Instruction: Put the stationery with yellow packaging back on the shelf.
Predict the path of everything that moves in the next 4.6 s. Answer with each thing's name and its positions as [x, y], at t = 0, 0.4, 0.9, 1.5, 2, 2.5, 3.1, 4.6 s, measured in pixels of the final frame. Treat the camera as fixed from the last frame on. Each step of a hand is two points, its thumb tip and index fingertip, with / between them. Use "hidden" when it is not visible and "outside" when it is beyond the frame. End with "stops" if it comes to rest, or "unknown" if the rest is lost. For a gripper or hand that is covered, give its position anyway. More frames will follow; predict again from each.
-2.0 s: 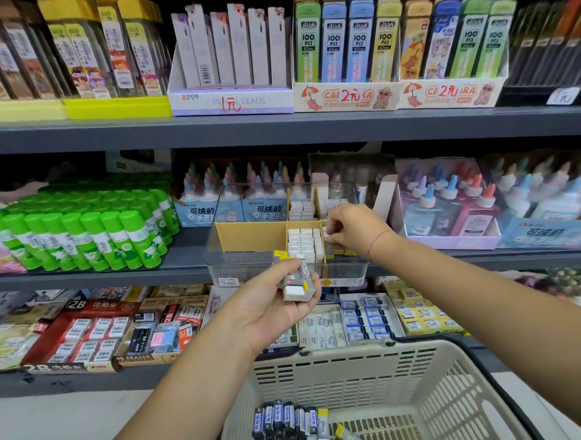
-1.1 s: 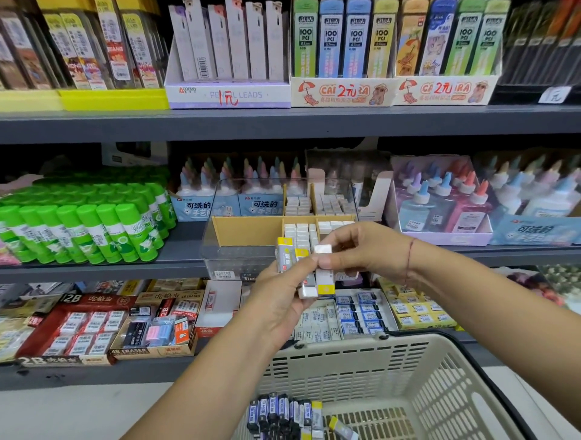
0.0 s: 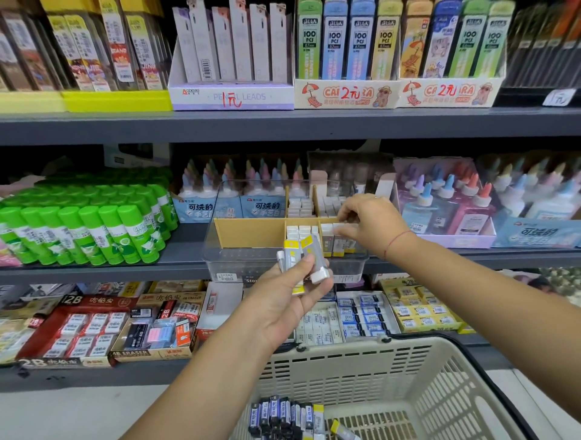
yellow and grey eraser: [314, 259] [318, 258] [362, 217] [352, 220] [353, 235] [351, 242] hidden hidden
yellow and grey eraser: [292, 256] [296, 258] [294, 251] [291, 250] [293, 252] [291, 253] [313, 257] [328, 241]
yellow and grey eraser: [283, 265] [289, 267] [286, 260] [283, 258] [285, 261] [283, 262] [295, 256] [305, 261]
left hand: [318, 258]/[323, 257] [322, 257]/[327, 254] [316, 252]/[307, 251] [314, 250]/[311, 252] [315, 253]/[315, 254] [313, 253]/[312, 255] [312, 236]/[323, 254] [309, 244]/[310, 248]
right hand: [330, 226]/[339, 221] [318, 267]/[322, 264] [352, 209]/[356, 208] [348, 211]/[353, 211] [348, 225]/[352, 211] [347, 231]/[348, 224] [312, 253]/[308, 253] [329, 241]/[333, 231]

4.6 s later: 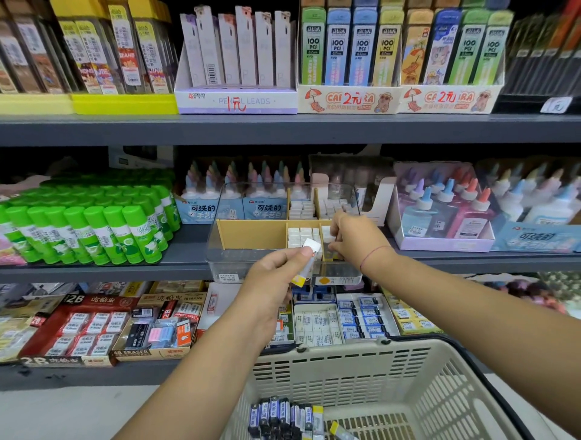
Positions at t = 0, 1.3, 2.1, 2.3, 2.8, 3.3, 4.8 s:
yellow and grey eraser: [306, 262] [341, 248] hidden hidden hidden hidden hidden
yellow and grey eraser: [343, 432] [343, 432] [343, 432] [342, 430] [333, 422] hidden hidden
bunch of yellow and grey erasers: [318, 421] [318, 421] [318, 421] [318, 421] [318, 421] [317, 423] [320, 376]
left hand: [310, 246]/[312, 250] [335, 272]/[325, 231] [268, 356]/[259, 318] [257, 392]/[235, 353] [259, 399]/[231, 357] [260, 401]/[232, 358] [312, 338]/[304, 337]
right hand: [330, 244]/[334, 233] [336, 241]/[340, 230] [324, 377]/[330, 375] outside/[343, 410] [332, 435]/[337, 419] [311, 408]/[319, 421] [307, 351]/[311, 347]

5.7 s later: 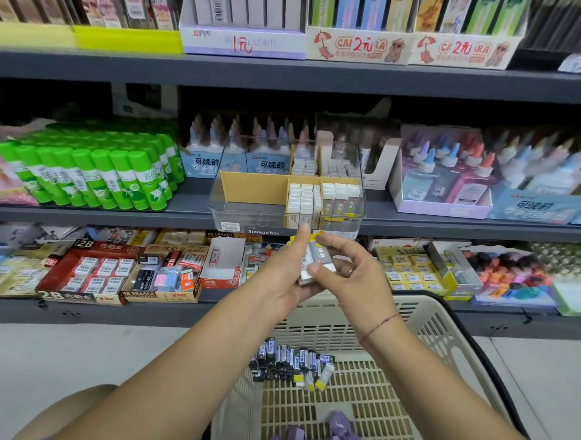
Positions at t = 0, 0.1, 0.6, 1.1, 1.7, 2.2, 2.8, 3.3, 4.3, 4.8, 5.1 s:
bunch of yellow and grey erasers: [313, 259] [305, 256] [289, 239] [291, 239] [292, 242] [289, 243] [289, 242] [285, 238] [300, 238] [295, 239] [295, 238]
yellow and grey eraser: [321, 254] [327, 241] [356, 200] [353, 196] [351, 203] [352, 205] hidden hidden hidden hidden hidden
yellow and grey eraser: hidden hidden hidden hidden hidden hidden [303, 221] [331, 200] [328, 197] [328, 199] hidden
yellow and grey eraser: hidden hidden hidden hidden hidden hidden hidden hidden [304, 241] [302, 244] [356, 184]
left hand: [309, 222]/[331, 244] [307, 217]/[328, 237] [300, 202]/[301, 228] [300, 203]/[302, 228] [301, 206]/[304, 232] [297, 205]/[301, 232] [289, 199]/[308, 225] [284, 205]/[299, 227] [296, 212]/[315, 231] [304, 203]/[319, 230] [293, 220]/[307, 229]
right hand: [308, 268]/[316, 238] [316, 259]/[325, 231] [362, 187]/[364, 184] [356, 180]/[358, 180] [352, 189]/[350, 183] [352, 192]/[352, 190] [299, 235]/[308, 234] [333, 193]/[335, 184] [326, 199]/[335, 193] [292, 253]/[303, 248] [357, 183]/[356, 181]

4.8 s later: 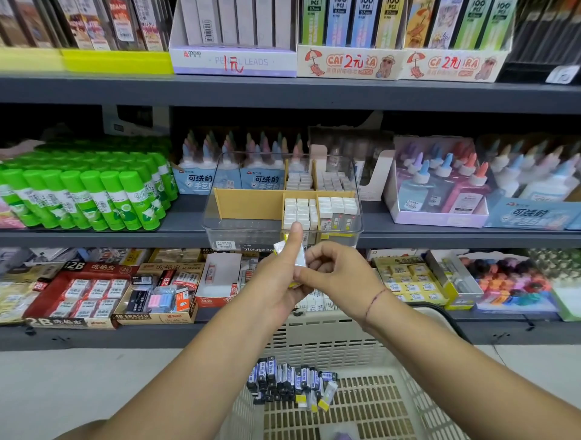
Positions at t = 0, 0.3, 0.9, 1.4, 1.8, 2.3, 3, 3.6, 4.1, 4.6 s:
bunch of yellow and grey erasers: [292, 259] [292, 258] [296, 256] [300, 256] [311, 261] [309, 259] [309, 261] [311, 256] [308, 226] [327, 227]
yellow and grey eraser: [300, 263] [352, 199] [337, 218] hidden hidden hidden hidden hidden hidden hidden
yellow and grey eraser: hidden [294, 259] [300, 256] [314, 251] [336, 249] [354, 203] [351, 220] [351, 218] hidden hidden
left hand: [301, 220]/[317, 247] [289, 237]/[304, 246] [304, 240]/[312, 247] [317, 239]/[326, 240] [324, 256]/[333, 254] [321, 253]/[325, 253] [319, 256]/[320, 254] [320, 251]/[319, 249] [311, 221]/[315, 222] [307, 250]/[295, 210]
right hand: [290, 273]/[301, 267] [353, 198]/[353, 197] [335, 220]/[343, 209] [310, 231]/[310, 234] [334, 243]/[329, 231] [347, 195]/[344, 188] [348, 212]/[346, 198] [345, 211]/[345, 203] [321, 234]/[320, 232] [322, 225]/[325, 213]

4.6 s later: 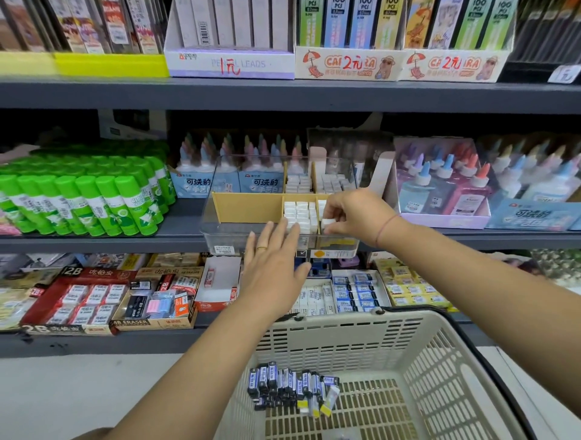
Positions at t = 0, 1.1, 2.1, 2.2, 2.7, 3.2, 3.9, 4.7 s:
bunch of yellow and grey erasers: [320, 404] [320, 404] [302, 388] [305, 393] [308, 398] [325, 398] [341, 398] [294, 289]
black eraser with blue label: hidden hidden hidden hidden hidden [337, 382] [334, 341] [323, 236]
left hand: [307, 254]/[294, 214] [251, 362]/[221, 326] [249, 361]/[221, 325] [249, 360]/[220, 325] [250, 359]/[221, 323] [256, 350]/[227, 320] [333, 337]/[339, 341] [299, 261]/[297, 268]
right hand: [321, 228]/[325, 216] [317, 423]/[335, 411] [301, 408]/[327, 387] [307, 414]/[328, 391] [312, 416]/[327, 383] [329, 408]/[334, 368] [323, 364]/[323, 350] [329, 241]/[329, 246]

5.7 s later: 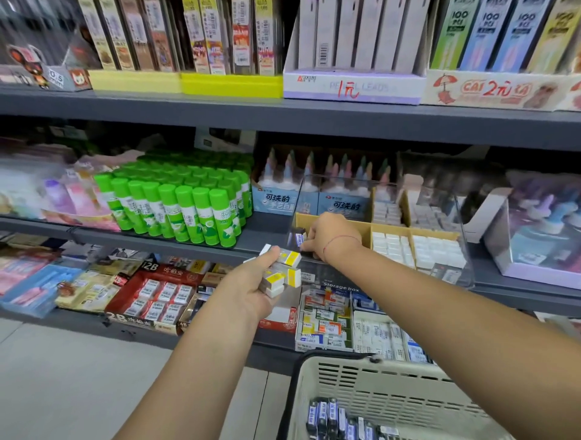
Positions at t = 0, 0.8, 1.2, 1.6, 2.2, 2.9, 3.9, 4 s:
bunch of yellow and grey erasers: [279, 270] [276, 269] [311, 273] [364, 306] [373, 307] [377, 311] [385, 318] [387, 318]
yellow and grey eraser: [281, 255] [278, 253] [312, 244] [436, 240] [443, 263] [493, 263] [439, 279] [439, 278]
left hand: [284, 250]/[282, 257] [282, 246]/[279, 256] [317, 240]/[321, 246] [374, 275]/[372, 284] [385, 294]/[387, 291] [388, 300]/[390, 295] [397, 308]/[401, 306] [399, 308]/[403, 306]
right hand: [300, 244]/[311, 239] [301, 238]/[306, 252] [316, 253]/[325, 257] [449, 246]/[447, 237] [444, 263]/[443, 254] [473, 235]/[475, 240] [435, 275]/[450, 263] [434, 271]/[450, 264]

